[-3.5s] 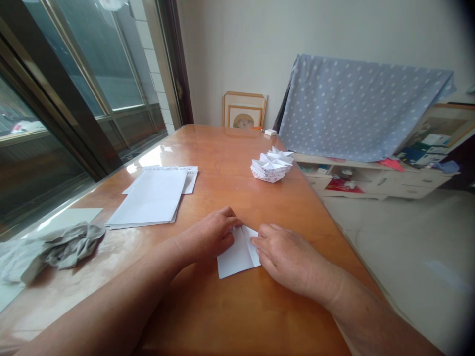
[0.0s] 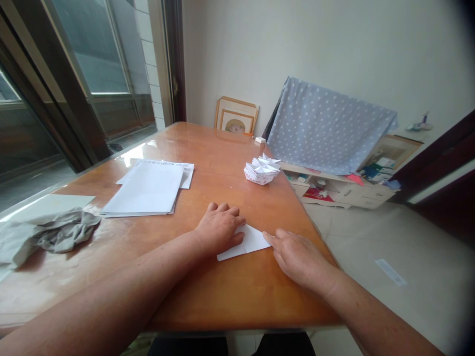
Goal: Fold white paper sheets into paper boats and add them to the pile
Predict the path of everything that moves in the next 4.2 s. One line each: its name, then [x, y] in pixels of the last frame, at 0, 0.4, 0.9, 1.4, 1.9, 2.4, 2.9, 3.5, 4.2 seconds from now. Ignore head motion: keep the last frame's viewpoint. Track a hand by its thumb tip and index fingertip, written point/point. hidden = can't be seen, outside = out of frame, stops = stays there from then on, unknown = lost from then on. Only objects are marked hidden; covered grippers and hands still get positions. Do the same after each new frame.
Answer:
left hand: [242, 234]/[244, 227] [240, 235]/[246, 227] [240, 235]/[249, 206] [228, 213]/[220, 209] [228, 216]/[224, 214] [225, 221]/[230, 209] [232, 228]/[238, 230] [232, 245]/[238, 250] [231, 246]/[235, 254]
right hand: [279, 247]/[266, 238] [276, 245]/[265, 240] [252, 216]/[254, 219] [246, 232]/[242, 229] [244, 234]/[241, 225] [244, 234]/[240, 228] [246, 234]/[245, 229] [252, 232]/[249, 229] [254, 233]/[250, 229]

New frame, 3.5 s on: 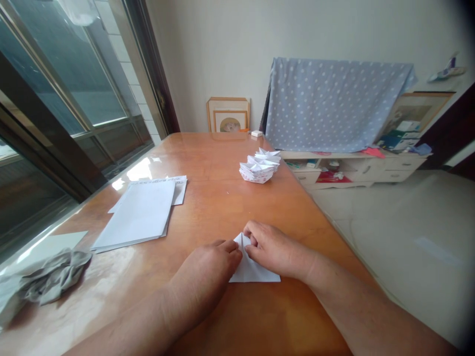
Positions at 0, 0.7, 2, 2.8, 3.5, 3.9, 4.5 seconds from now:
left hand: [229, 266]/[237, 270] [229, 267]/[235, 275] [226, 277]/[242, 264] [224, 290]/[241, 269] [223, 272]/[232, 268] [224, 254]/[240, 247] [226, 256]/[242, 251]
right hand: [252, 246]/[248, 242] [254, 246]/[249, 242] [250, 244]/[245, 249] [240, 244]/[244, 247] stops

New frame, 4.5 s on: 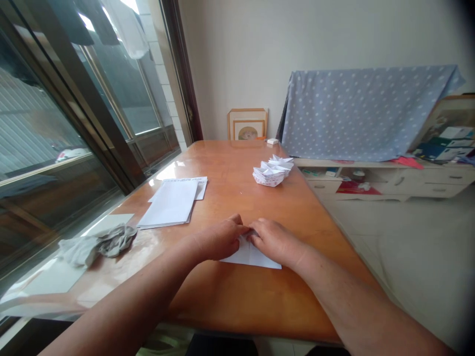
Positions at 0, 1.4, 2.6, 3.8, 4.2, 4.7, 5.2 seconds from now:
folded white paper sheet: [249, 251] [249, 251] [250, 249] [246, 242] [247, 251] [247, 254] [254, 245]
left hand: [237, 241]/[250, 240] [214, 260]/[219, 266] [242, 239]/[243, 232] [246, 225]/[243, 229] [248, 230]/[249, 234] [246, 228]/[246, 238] [242, 227]/[236, 234]
right hand: [250, 234]/[251, 236] [250, 238]/[254, 239] [259, 231]/[258, 232] [255, 226]/[251, 214] [257, 223]/[257, 229] [256, 225]/[255, 231] [261, 217]/[262, 222]

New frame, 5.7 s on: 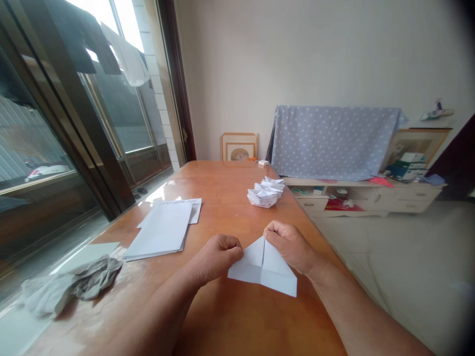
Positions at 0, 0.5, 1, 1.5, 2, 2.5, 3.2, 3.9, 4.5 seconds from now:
folded white paper sheet: [263, 267] [269, 258] [255, 278] [261, 271] [264, 267] [255, 267] [256, 278] [251, 272] [242, 261]
left hand: [238, 255]/[236, 264] [232, 258]/[233, 266] [249, 248]/[251, 258] [240, 257]/[240, 265] [236, 238]/[238, 251] [251, 243]/[243, 256] [251, 246]/[248, 251] [246, 242]/[244, 247] [236, 230]/[231, 236]
right hand: [267, 236]/[269, 241] [272, 228]/[275, 234] [258, 245]/[260, 251] [262, 238]/[265, 244] [266, 234]/[270, 241] [257, 240]/[260, 250] [255, 247]/[257, 255] [257, 246]/[259, 253] [262, 244]/[263, 250]

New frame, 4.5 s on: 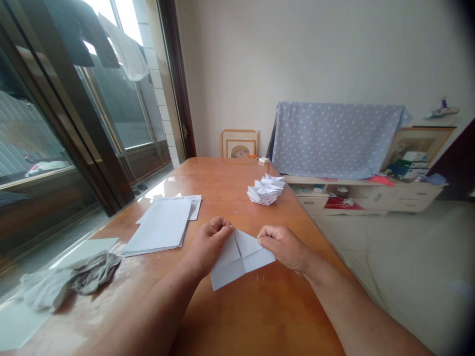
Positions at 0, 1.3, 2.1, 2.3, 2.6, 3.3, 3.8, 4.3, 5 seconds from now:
folded white paper sheet: [241, 258] [254, 272] [243, 260] [253, 267] [255, 268] [256, 268] [238, 248] [234, 244] [234, 247]
left hand: [235, 227]/[230, 233] [251, 240]/[246, 247] [238, 229]/[234, 235] [249, 237]/[245, 243] [255, 246]/[248, 245] [252, 238]/[248, 249] [233, 227]/[228, 234] [230, 224]/[225, 230] [230, 230]/[225, 226]
right hand: [261, 241]/[262, 247] [256, 246]/[257, 253] [258, 238]/[260, 245] [248, 256]/[253, 261] [249, 258]/[255, 264] [249, 257]/[252, 262] [261, 234]/[255, 230] [263, 234]/[256, 226] [258, 254]/[247, 236]

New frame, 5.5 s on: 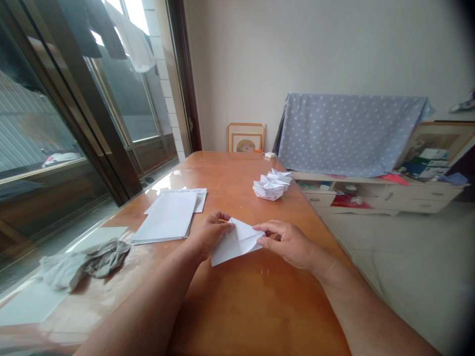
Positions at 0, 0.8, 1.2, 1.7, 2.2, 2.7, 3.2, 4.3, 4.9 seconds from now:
folded white paper sheet: [237, 240] [251, 250] stops
left hand: [237, 226]/[231, 221] [242, 239]/[244, 238] [241, 264]/[246, 252] [238, 249]/[241, 250] [232, 242]/[239, 241] [242, 247]/[249, 250] [247, 247]/[244, 251] [250, 247]/[246, 250] [252, 246]/[246, 249]
right hand: [261, 242]/[253, 230] [268, 255]/[273, 259] [269, 255]/[272, 256] [264, 246]/[272, 255] [264, 245]/[268, 248] [264, 246]/[268, 248] [266, 245]/[271, 245] [259, 267]/[258, 258] [243, 278]/[251, 251]

